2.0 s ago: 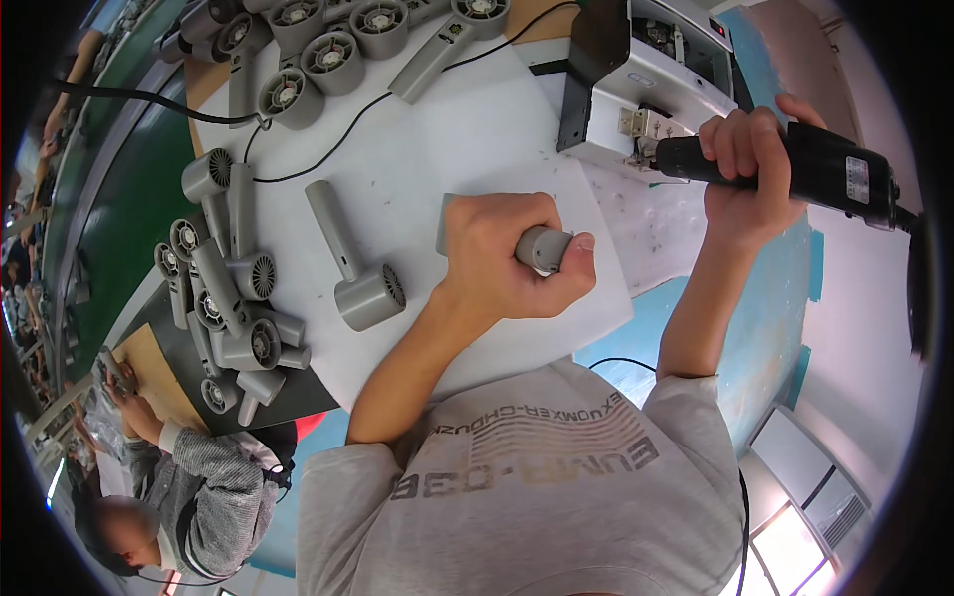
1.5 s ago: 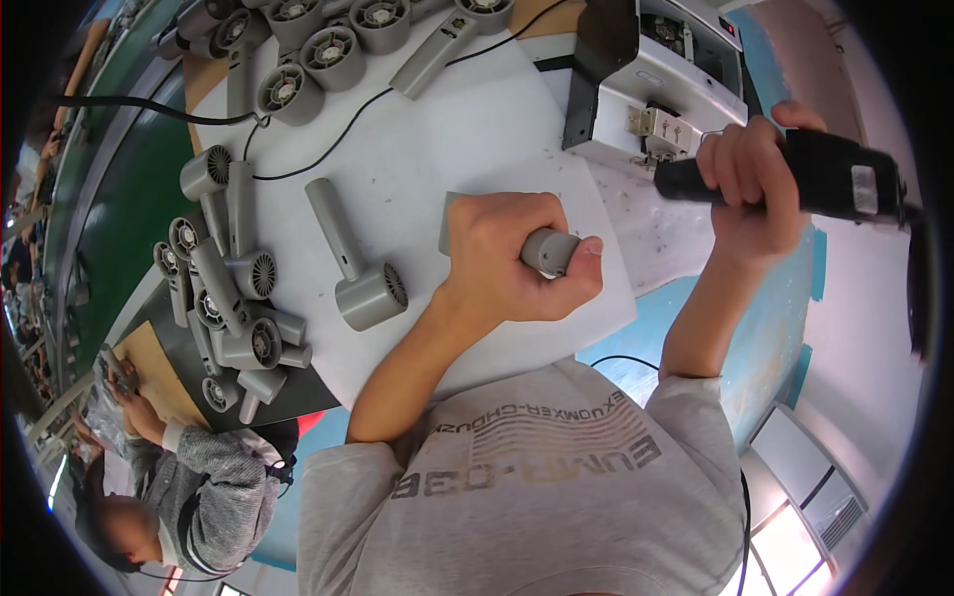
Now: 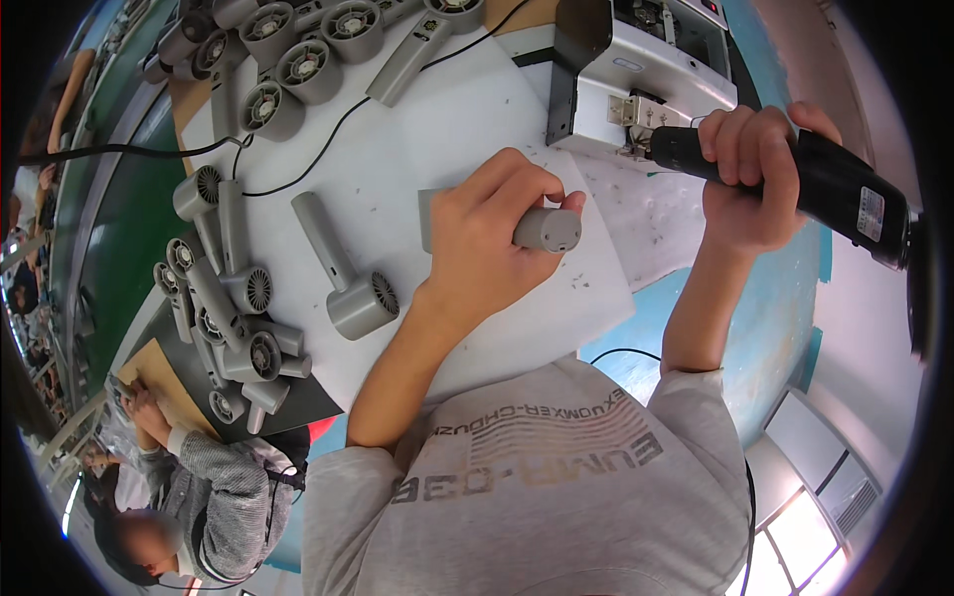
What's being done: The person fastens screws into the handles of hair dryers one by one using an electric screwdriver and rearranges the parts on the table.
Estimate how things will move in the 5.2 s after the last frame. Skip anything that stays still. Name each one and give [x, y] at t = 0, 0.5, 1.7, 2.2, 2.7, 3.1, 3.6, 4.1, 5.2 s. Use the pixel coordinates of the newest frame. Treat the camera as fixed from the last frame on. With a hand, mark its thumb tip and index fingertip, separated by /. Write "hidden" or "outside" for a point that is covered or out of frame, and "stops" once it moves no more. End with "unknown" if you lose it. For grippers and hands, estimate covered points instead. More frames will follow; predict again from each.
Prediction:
black electric screwdriver: [783, 168] [763, 101] [743, 331] [773, 314] [777, 140] [744, 80] [796, 199] [779, 165] [741, 87]
gray hair dryer: [499, 225] [498, 224] [491, 238] [492, 235] [469, 227] [476, 227] [474, 226] [478, 228] [485, 236]
left hand: [564, 201]/[550, 201] [587, 234]/[540, 219] [584, 240]/[532, 244] [585, 241]/[536, 241] [527, 208]/[500, 227] [547, 219]/[509, 232] [551, 218]/[511, 232] [548, 220]/[508, 237] [562, 234]/[514, 246]
right hand: [769, 148]/[798, 102] [732, 64]/[740, 28] [812, 436]/[858, 374] [843, 391]/[880, 337] [763, 108]/[778, 53] [702, 45]/outside [817, 175]/[846, 114] [771, 133]/[796, 85] [698, 38]/[705, 6]

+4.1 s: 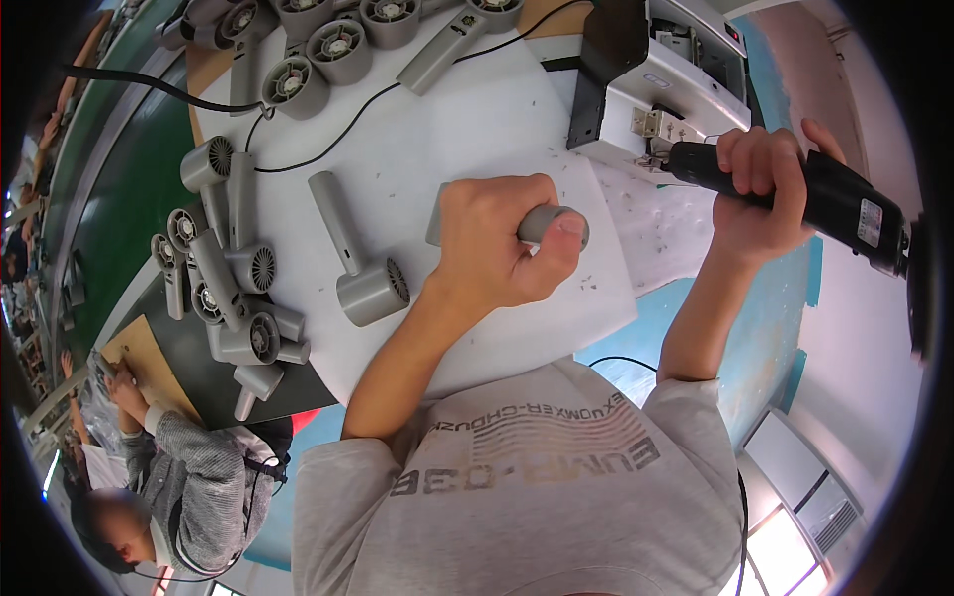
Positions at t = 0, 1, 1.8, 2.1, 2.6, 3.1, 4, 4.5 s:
black electric screwdriver: [787, 186] [758, 114] [770, 136] [756, 113] [785, 297] [765, 350] [760, 314] [800, 343]
gray hair dryer: [504, 222] [509, 231] [518, 236] [513, 233] [499, 227] [498, 225] [492, 220] [259, 228]
left hand: [575, 219]/[531, 233] [584, 235]/[535, 243] [586, 241]/[534, 247] [581, 238]/[532, 244] [565, 215]/[529, 234] [569, 215]/[534, 232] [575, 207]/[541, 224] [305, 217]/[271, 202]
right hand: [782, 157]/[808, 117] [725, 65]/[733, 38] [746, 89]/[764, 56] [722, 73]/[735, 37] [856, 330]/[896, 267] [790, 429]/[865, 380] [798, 359]/[823, 329] [838, 400]/[862, 361]

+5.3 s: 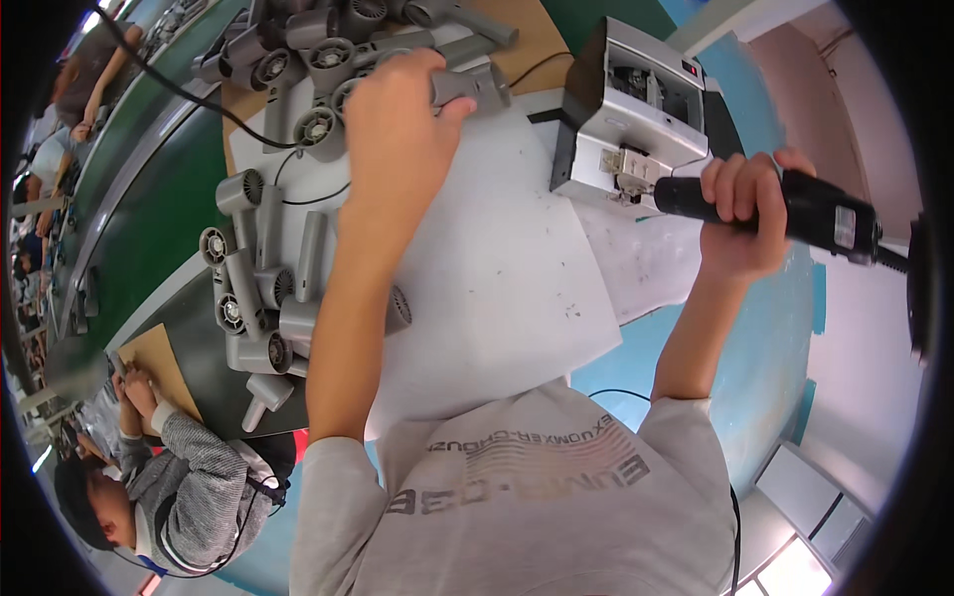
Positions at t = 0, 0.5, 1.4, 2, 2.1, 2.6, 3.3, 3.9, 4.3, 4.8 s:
black electric screwdriver: [768, 206] [741, 178] [717, 282] [688, 260] [684, 258] [752, 179] [718, 141] [719, 154] [716, 264] [693, 278]
gray hair dryer: [425, 92] [433, 192] [500, 245] [499, 249] stops
left hand: [453, 104]/[429, 74] [441, 164]/[433, 129] [572, 250]/[530, 256] [572, 259]/[535, 262] [571, 259]/[534, 261] [547, 243]/[517, 254] [546, 248]/[520, 258] [544, 245]/[520, 255] [539, 240]/[519, 253] [554, 245]/[522, 260]
right hand: [767, 187]/[782, 151] [714, 151]/[727, 116] [792, 348]/[825, 275] [745, 307]/[763, 257] [740, 320]/[760, 267] [740, 152]/[751, 105] [686, 118]/[687, 82] [710, 135]/[703, 94] [795, 293]/[818, 219] [750, 312]/[780, 247]

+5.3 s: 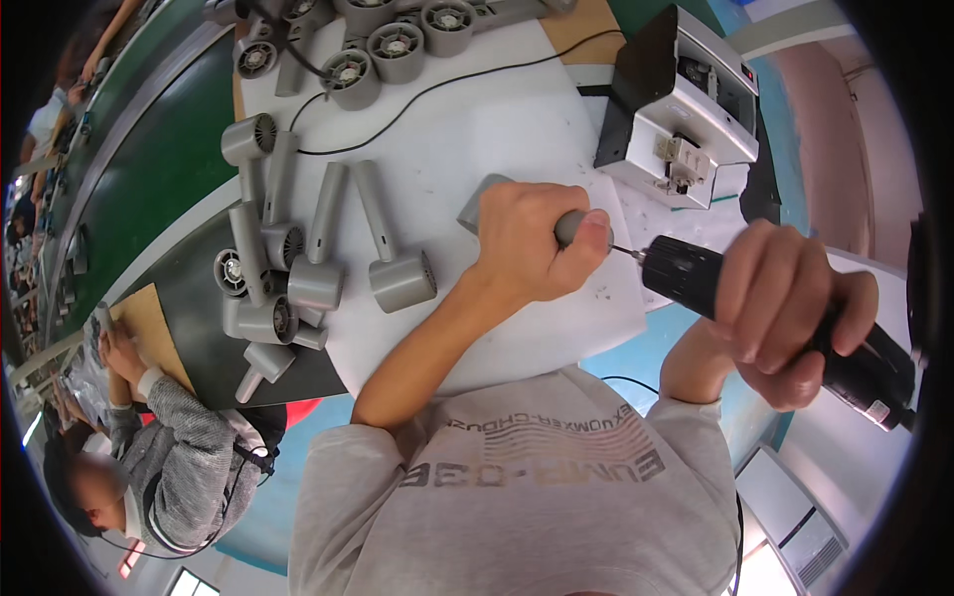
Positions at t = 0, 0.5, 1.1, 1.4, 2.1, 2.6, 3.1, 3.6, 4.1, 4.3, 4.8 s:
black electric screwdriver: [775, 313] [796, 303] [827, 260] [815, 213] [785, 157] [797, 281] [784, 280] [801, 298] stops
gray hair dryer: [532, 219] [284, 222] [290, 255] stops
gray hair dryer: [465, 25] [465, 25] [473, 17] [535, 70] [554, 164] [566, 218] [565, 223] [566, 223] [574, 229] [581, 238] [585, 242]
left hand: [599, 221]/[566, 239] [317, 173]/[300, 147] [478, 35]/[484, 14] [561, 77]/[527, 44] [595, 160]/[569, 153] [632, 236]/[593, 234] [639, 250]/[597, 240] [645, 252]/[601, 241] [636, 257]/[627, 224] [637, 252]/[664, 214] [629, 256]/[646, 251]
right hand: [802, 387]/[839, 348] [836, 342]/[859, 294] [844, 256]/[862, 229] [813, 197]/[827, 166] [744, 132]/[752, 94] [866, 317]/[880, 279] [846, 341]/[869, 292] [857, 361]/[881, 324] [855, 341]/[873, 311] [860, 331]/[876, 302] [853, 325]/[878, 287]

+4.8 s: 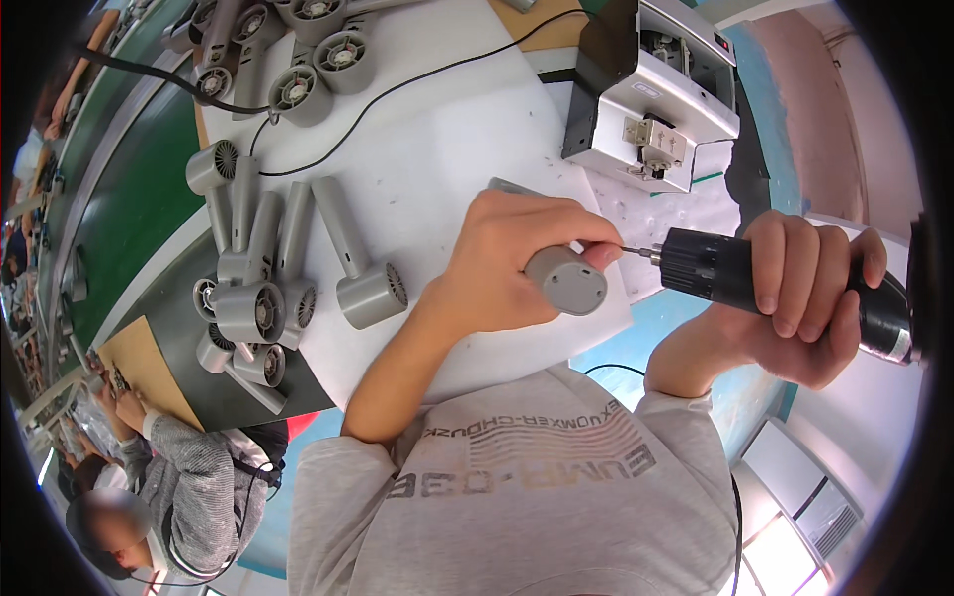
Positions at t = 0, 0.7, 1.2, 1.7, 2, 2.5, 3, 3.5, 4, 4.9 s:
black electric screwdriver: [783, 283] [781, 190] [774, 167] [771, 182] [765, 158] [779, 258] [762, 286] [756, 292] [793, 251] [750, 113]
gray hair dryer: [537, 246] [457, 208] [463, 202] [477, 206] [483, 208] [515, 230] [517, 228] [520, 227] [510, 221] [508, 219]
left hand: [593, 251]/[610, 245] [514, 190]/[494, 184] [537, 196]/[507, 176] [556, 207]/[509, 201] [561, 218]/[513, 211] [594, 252]/[553, 242] [598, 250]/[554, 240] [600, 251]/[559, 236] [596, 240]/[551, 233] [591, 236]/[544, 229]
right hand: [850, 318]/[879, 275] [784, 175]/[803, 142] [762, 150]/[772, 108] [762, 175]/[782, 124] [742, 137]/[751, 89] [860, 299]/[873, 254] [833, 353]/[859, 300] [801, 385]/[831, 334] [846, 277]/[871, 235] [716, 88]/[718, 53]

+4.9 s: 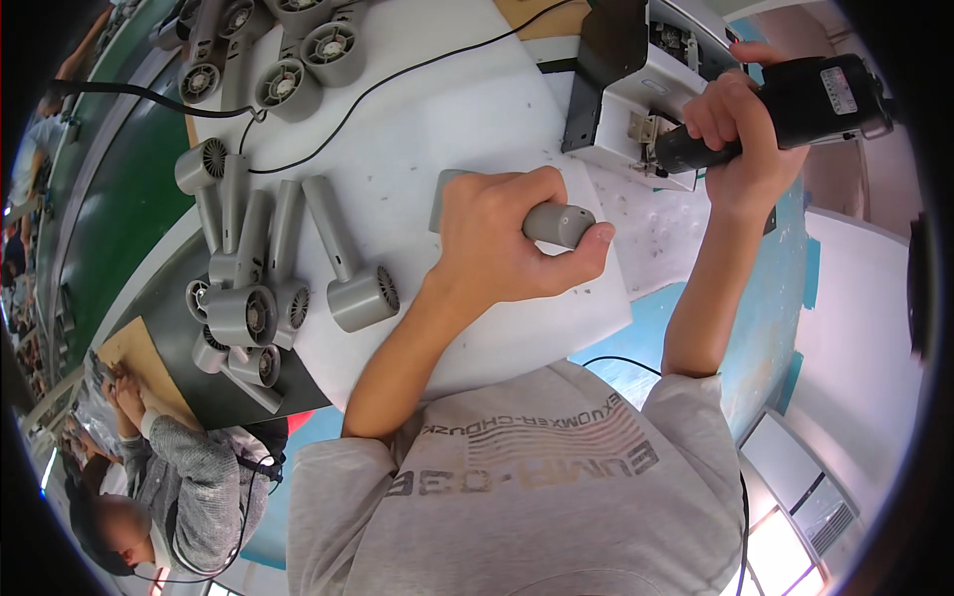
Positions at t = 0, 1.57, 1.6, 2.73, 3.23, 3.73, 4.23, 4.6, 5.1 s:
black electric screwdriver: [768, 113] [785, 330] [794, 341] [622, 304] [641, 329] [782, 409] [831, 510] [869, 438] hidden
gray hair dryer: [246, 288] [246, 288] [246, 288] [246, 288] [246, 288] [246, 288] [246, 288] [257, 276] [272, 271]
gray hair dryer: [510, 215] [501, 227] [498, 236] [324, 245] [318, 299] stops
gray hair dryer: [231, 226] [231, 226] [231, 226] [231, 226] [231, 226] [242, 200] [251, 195] [254, 200] [238, 202]
left hand: [597, 234]/[548, 226] [582, 231]/[548, 233] [573, 247]/[544, 240] [348, 235]/[303, 207] [205, 284]/[179, 268] [281, 203]/[235, 195] [289, 218]/[250, 208] [281, 231]/[252, 207] [248, 218]/[243, 198]
right hand: [733, 84]/[735, 48] [831, 417]/[872, 373] [838, 423]/[870, 377] [576, 304]/[604, 237] [602, 321]/[634, 265] [739, 447]/[775, 329] unknown

